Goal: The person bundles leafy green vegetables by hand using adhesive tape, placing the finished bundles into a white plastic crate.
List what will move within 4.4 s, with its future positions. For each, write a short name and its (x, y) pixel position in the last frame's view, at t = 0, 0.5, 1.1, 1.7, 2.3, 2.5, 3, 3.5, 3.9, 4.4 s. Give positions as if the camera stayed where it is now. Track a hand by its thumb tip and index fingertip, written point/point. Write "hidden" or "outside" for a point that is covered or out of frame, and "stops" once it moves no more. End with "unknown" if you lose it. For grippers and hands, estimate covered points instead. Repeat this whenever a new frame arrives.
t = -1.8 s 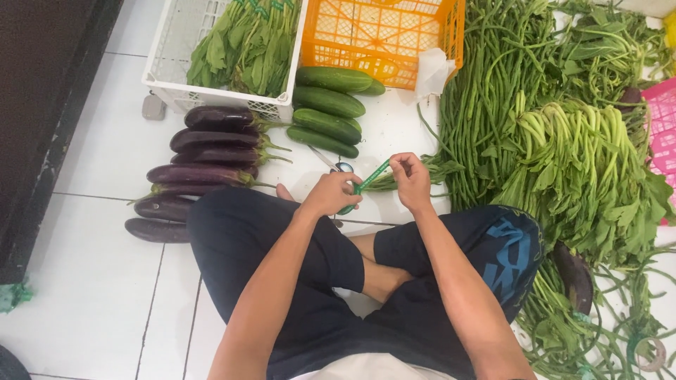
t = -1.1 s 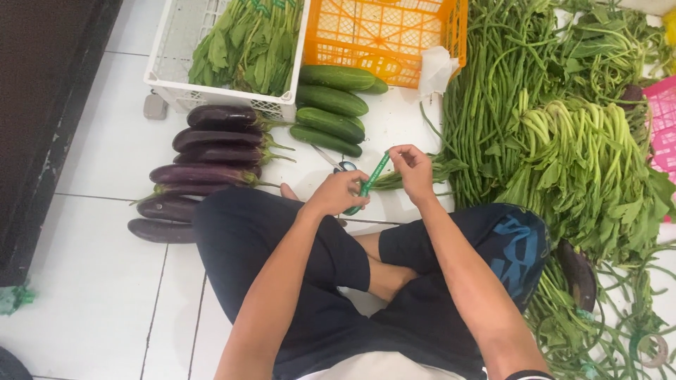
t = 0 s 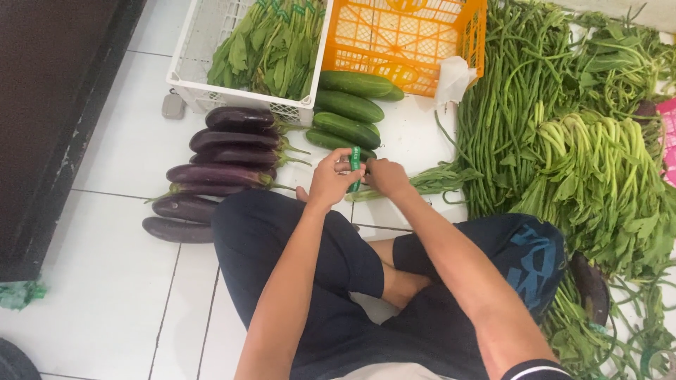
scissors with black and blue handles: hidden (424, 153) (438, 141) (400, 166) (396, 176) (396, 176) (394, 177) (394, 178) (392, 179) (391, 172)
right hand: (368, 177)/(370, 174) (418, 165)/(422, 155) (424, 154)/(420, 142) (403, 180)/(404, 169) (403, 188)/(401, 177) (402, 190)/(399, 177) (401, 189)/(398, 177) (401, 189)/(398, 177) (402, 190)/(400, 178) (396, 181)/(402, 177)

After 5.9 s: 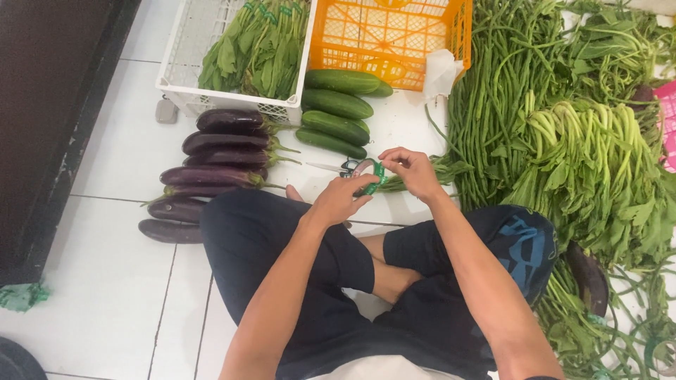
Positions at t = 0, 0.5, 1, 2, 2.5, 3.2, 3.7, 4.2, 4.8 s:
roll of green tape: (367, 177) (350, 177) (325, 178) stops
strip of green tape: hidden (388, 163) (398, 158) (399, 158) (398, 160) (396, 166) (387, 173) (381, 179) (373, 183)
left hand: (368, 197)/(379, 181) (358, 192)/(371, 170) (331, 189)/(332, 172) (346, 192)/(354, 178) (342, 191)/(348, 175) (340, 188)/(343, 180) (364, 187)/(370, 166) (365, 188)/(368, 185) (356, 195)/(359, 175)
right hand: (381, 162)/(382, 163) (401, 154)/(403, 157) (410, 156)/(409, 157) (416, 155)/(411, 156) (412, 158)/(409, 158) (404, 167)/(406, 163) (393, 175)/(396, 169) (393, 175)/(395, 166) (388, 180)/(388, 176)

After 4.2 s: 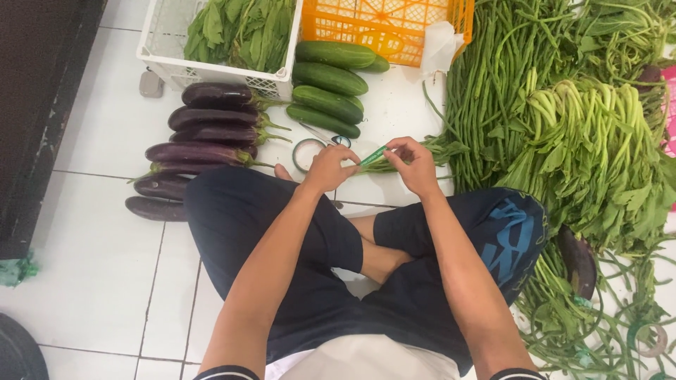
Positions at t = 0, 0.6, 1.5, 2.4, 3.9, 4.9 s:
strip of green tape: (372, 157) (363, 161) (357, 172) (353, 170) (358, 176) (358, 162)
left hand: (356, 167)/(359, 164) (346, 174)/(350, 154) (333, 174)/(342, 161) (341, 180)/(343, 164) (340, 169)/(345, 157) (340, 173)/(340, 167)
right hand: (384, 153)/(387, 144) (379, 159)/(379, 154) (366, 168)/(360, 166) (364, 163)/(358, 160) (367, 168)/(362, 163) (370, 164)/(364, 152)

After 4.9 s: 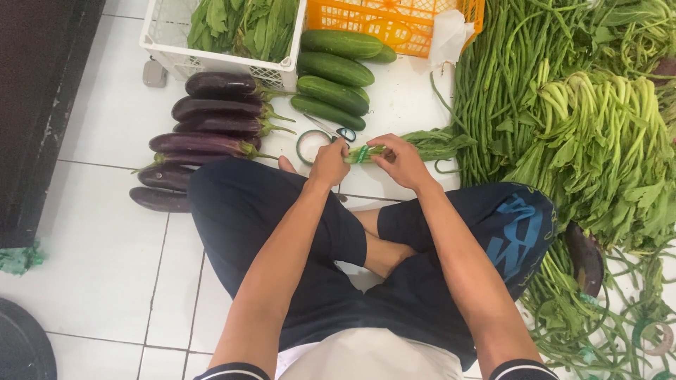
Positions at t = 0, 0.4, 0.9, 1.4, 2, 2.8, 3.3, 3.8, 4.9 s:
left hand: (343, 165)/(343, 159) (344, 167)/(343, 158) (343, 166)/(344, 157) (345, 166)/(343, 157) (346, 167)/(344, 157) (352, 164)/(347, 153) (353, 160)/(349, 148) (351, 152)/(349, 152) (351, 157)/(356, 153)

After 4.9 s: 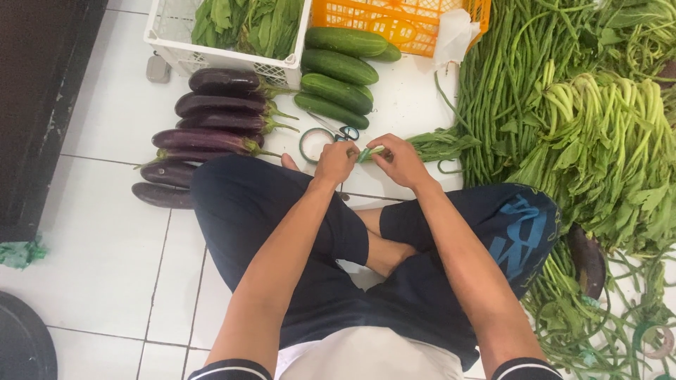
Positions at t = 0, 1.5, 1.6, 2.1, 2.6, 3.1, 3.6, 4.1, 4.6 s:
left hand: (354, 155)/(359, 151) (350, 162)/(355, 160) (351, 162)/(356, 161) (357, 169)/(354, 154) (361, 172)/(357, 154) (362, 173)/(358, 152) (362, 175)/(360, 153) (362, 172)/(357, 151) (361, 168)/(359, 155)

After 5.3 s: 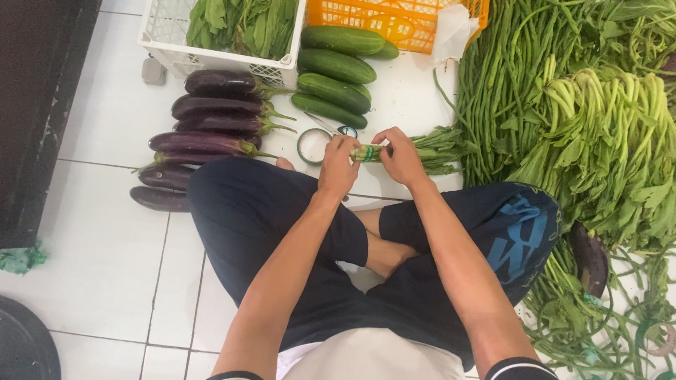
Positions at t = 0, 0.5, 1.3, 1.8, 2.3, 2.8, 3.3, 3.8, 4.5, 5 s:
small bunch of leafy greens: (415, 152) (416, 153) (416, 153) (417, 152) (417, 149) (418, 150) (414, 135) (408, 134) (392, 112) (391, 104)
strip of green tape: (370, 153) (370, 154) (372, 155) (371, 155) (370, 155) (377, 158) (374, 140) (375, 142) (381, 138) (371, 126)
left hand: (356, 161)/(357, 147) (356, 161)/(358, 147) (362, 162)/(359, 152) (361, 157)/(357, 149) (360, 150)/(360, 148) (362, 145)/(365, 146) (367, 143)/(369, 127) (365, 142)/(370, 132) (382, 167)/(373, 135) (371, 138)/(361, 135)
right hand: (384, 149)/(374, 143) (384, 151)/(372, 146) (385, 150)/(372, 151) (388, 150)/(372, 147) (388, 158)/(367, 151) (366, 167)/(365, 153) (379, 147)/(388, 112) (371, 150)/(392, 113) (379, 154)/(379, 119) (376, 145)/(381, 124)

